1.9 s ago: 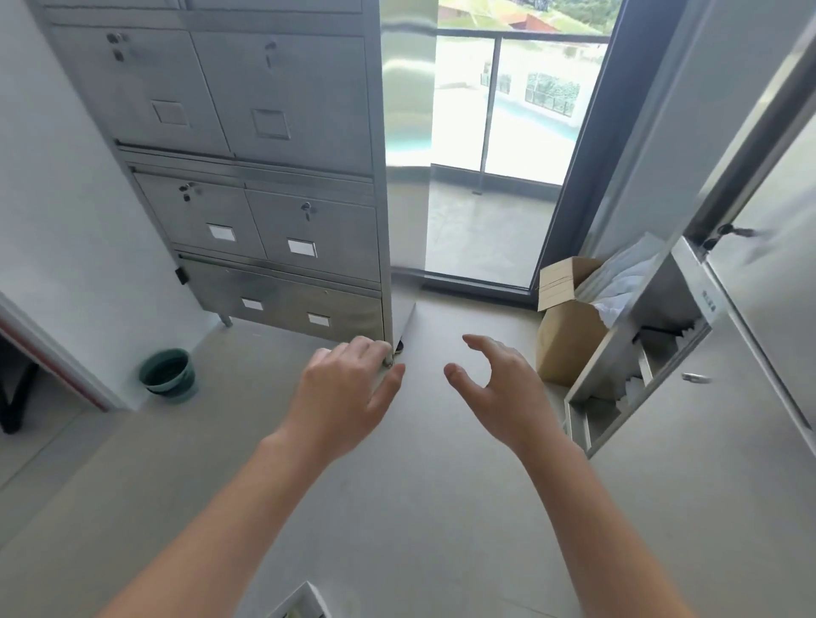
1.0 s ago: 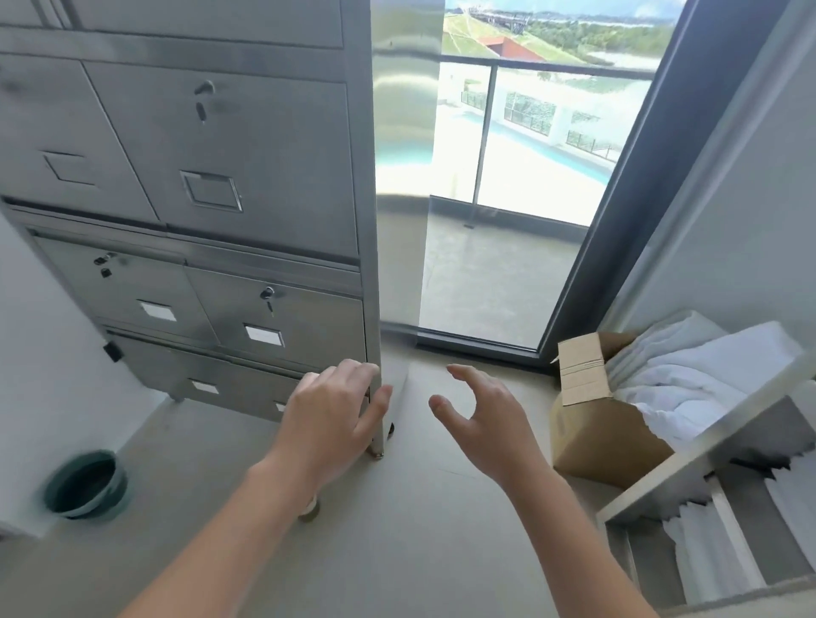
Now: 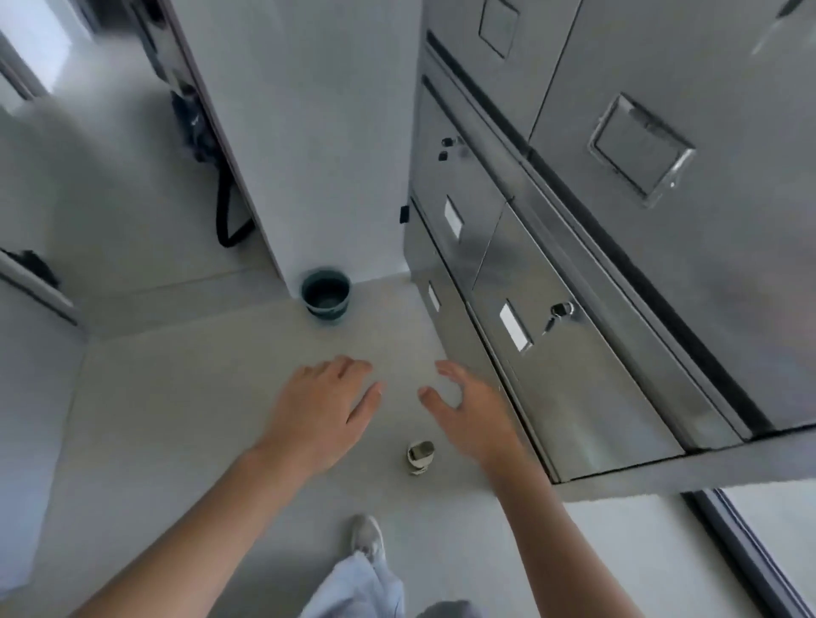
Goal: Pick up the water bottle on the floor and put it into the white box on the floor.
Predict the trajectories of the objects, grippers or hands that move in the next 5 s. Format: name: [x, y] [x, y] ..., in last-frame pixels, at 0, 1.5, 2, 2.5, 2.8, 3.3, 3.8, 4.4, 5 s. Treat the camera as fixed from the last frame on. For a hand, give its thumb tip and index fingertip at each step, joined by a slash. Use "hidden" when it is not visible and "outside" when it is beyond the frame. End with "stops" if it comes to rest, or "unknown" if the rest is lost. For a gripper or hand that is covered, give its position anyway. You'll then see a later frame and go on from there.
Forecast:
brown water bottle with cream lid: [420, 457] [420, 457] [420, 457] [420, 457] [420, 457] [418, 451] [419, 453] [433, 475] [427, 509]
left hand: [377, 387]/[364, 378] [414, 492]/[404, 494] [409, 519]/[400, 517] [403, 502]/[398, 503] [400, 491]/[396, 488] [402, 481]/[397, 477] [402, 480]/[397, 476] [402, 510]/[392, 505] [357, 610]/[334, 602]
right hand: [419, 388]/[433, 364] [435, 487]/[440, 474] [428, 501]/[434, 486] [425, 486]/[434, 465] [418, 479]/[427, 457] [409, 474]/[420, 453] [410, 477]/[420, 456] [425, 510]/[438, 486] [427, 605]/[445, 523]

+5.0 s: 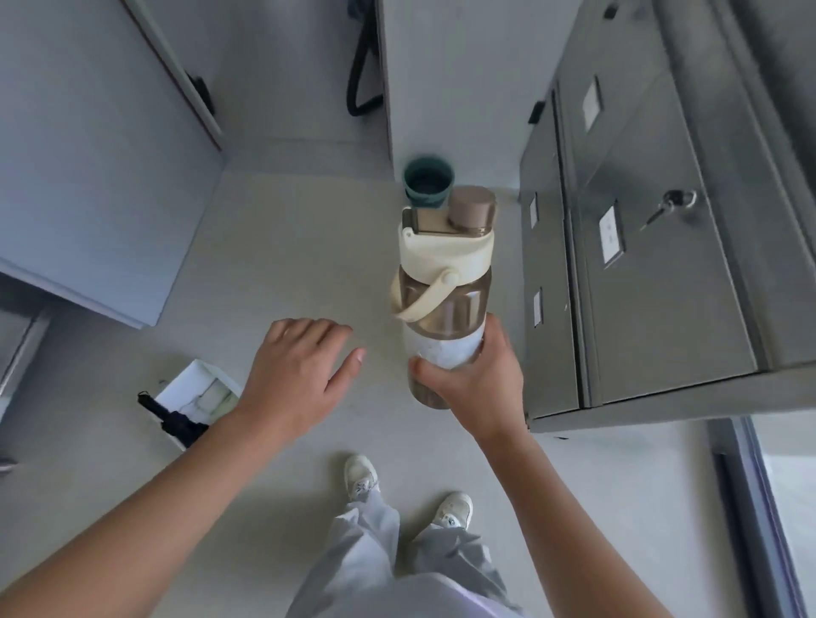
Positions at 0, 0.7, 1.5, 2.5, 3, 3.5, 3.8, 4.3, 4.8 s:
brown water bottle with cream lid: [445, 303] outside outside [138, 383] [191, 400] [196, 406] stops
left hand: [355, 345]/[340, 345] outside outside [110, 420]/[121, 425] [149, 422]/[160, 428] [156, 418]/[165, 426] [160, 423]/[168, 429] stops
right hand: [414, 365]/[457, 326] outside outside [142, 406]/[165, 390] [194, 419]/[213, 403] [201, 424]/[216, 410] stops

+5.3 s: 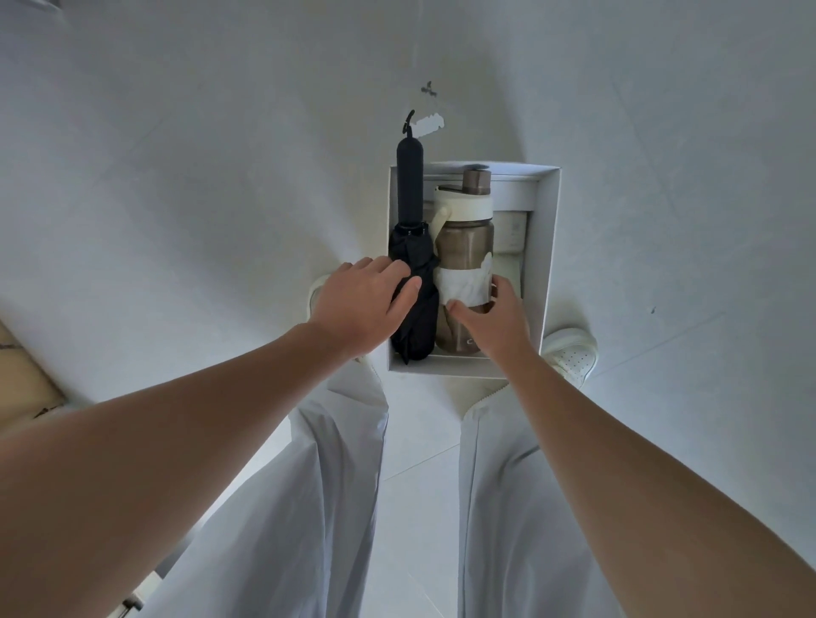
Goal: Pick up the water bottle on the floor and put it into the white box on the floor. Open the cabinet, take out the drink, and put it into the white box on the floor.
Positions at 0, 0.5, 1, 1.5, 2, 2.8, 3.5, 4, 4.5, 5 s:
brown water bottle with cream lid: [463, 265] [474, 288] [474, 288] [474, 288] [474, 288] hidden hidden hidden hidden hidden
left hand: [409, 279]/[400, 286] [428, 207]/[402, 218] unknown
right hand: [447, 301]/[481, 282] [527, 236]/[557, 177] unknown

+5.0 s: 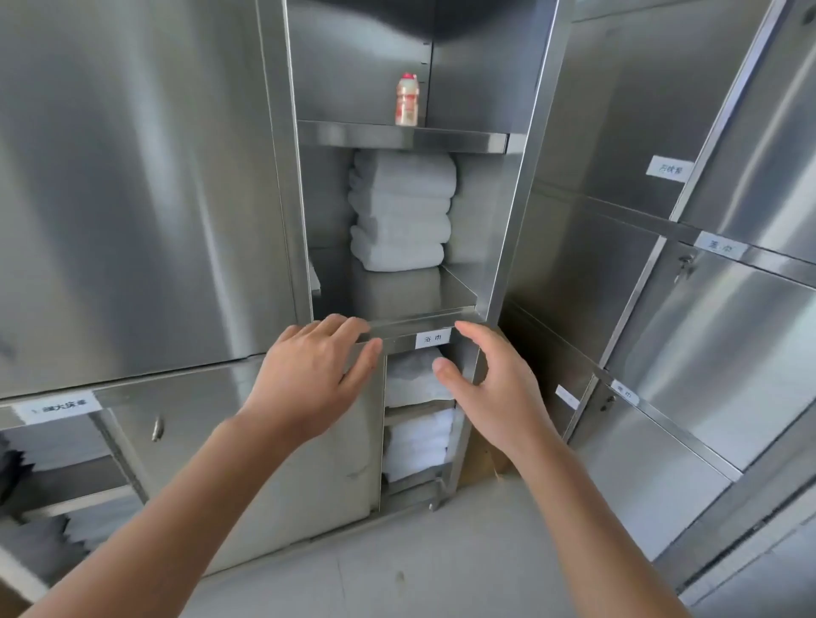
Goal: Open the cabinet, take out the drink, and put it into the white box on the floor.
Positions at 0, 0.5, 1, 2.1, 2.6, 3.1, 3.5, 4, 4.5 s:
small drink bottle with red cap: [407, 101] [407, 101] [407, 101] [409, 96] [436, 106] [494, 221] [709, 303] outside outside
left hand: [375, 342]/[366, 339] [368, 238]/[362, 241] [396, 152]/[386, 159] [399, 88]/[382, 101] [397, 95]/[385, 106] [459, 214]/[455, 224] [642, 280]/[645, 284] outside outside
right hand: [441, 358]/[456, 320] [409, 245]/[423, 222] [428, 156]/[437, 135] [397, 106]/[410, 106] [422, 123]/[431, 108] [474, 235]/[493, 219] [669, 317]/[705, 297] outside outside

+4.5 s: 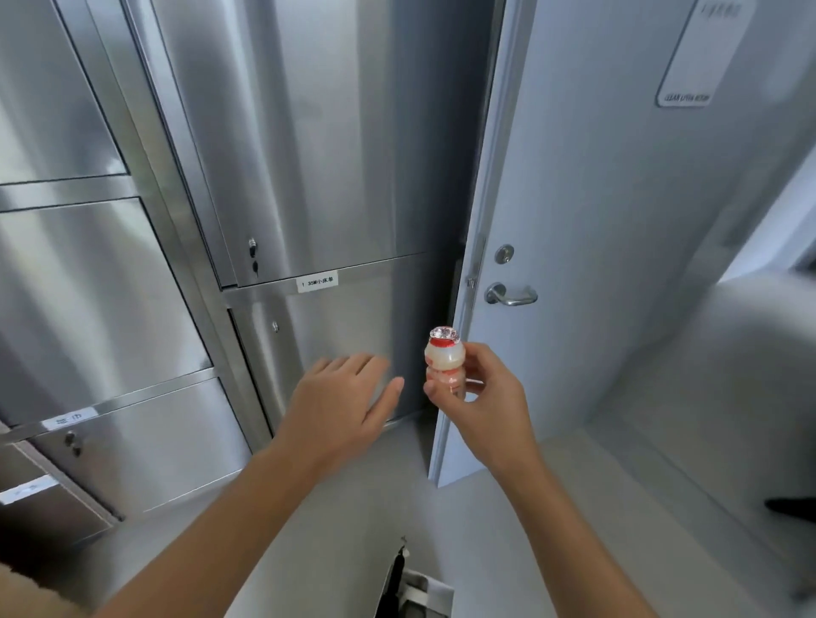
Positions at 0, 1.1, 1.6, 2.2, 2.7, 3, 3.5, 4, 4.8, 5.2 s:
small drink bottle with red cap: [445, 362] [429, 582] [427, 616] outside outside outside outside outside stops
left hand: [395, 378]/[382, 379] [406, 547]/[400, 553] [408, 606]/[398, 616] outside outside outside outside outside [399, 604]/[388, 612] [412, 542]/[403, 545]
right hand: [425, 382]/[444, 355] [415, 584]/[426, 576] [415, 617]/outside outside outside outside outside outside outside/[427, 614] [436, 556]/[443, 543]

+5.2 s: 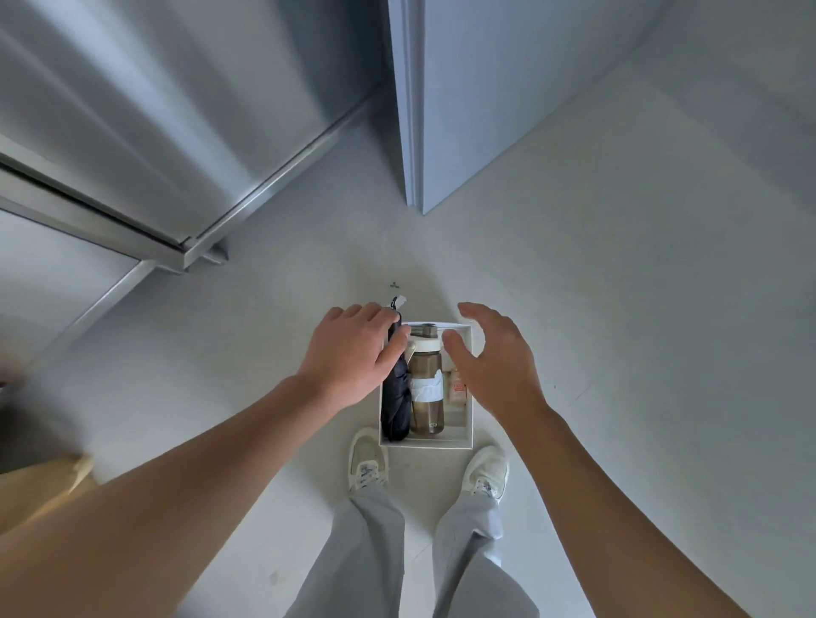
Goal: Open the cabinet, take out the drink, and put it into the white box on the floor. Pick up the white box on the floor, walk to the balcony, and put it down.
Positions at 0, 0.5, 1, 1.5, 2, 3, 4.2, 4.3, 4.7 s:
left hand: [401, 327]/[388, 329] [401, 308]/[389, 299] unknown
right hand: [451, 332]/[458, 305] [453, 316]/[472, 280] unknown

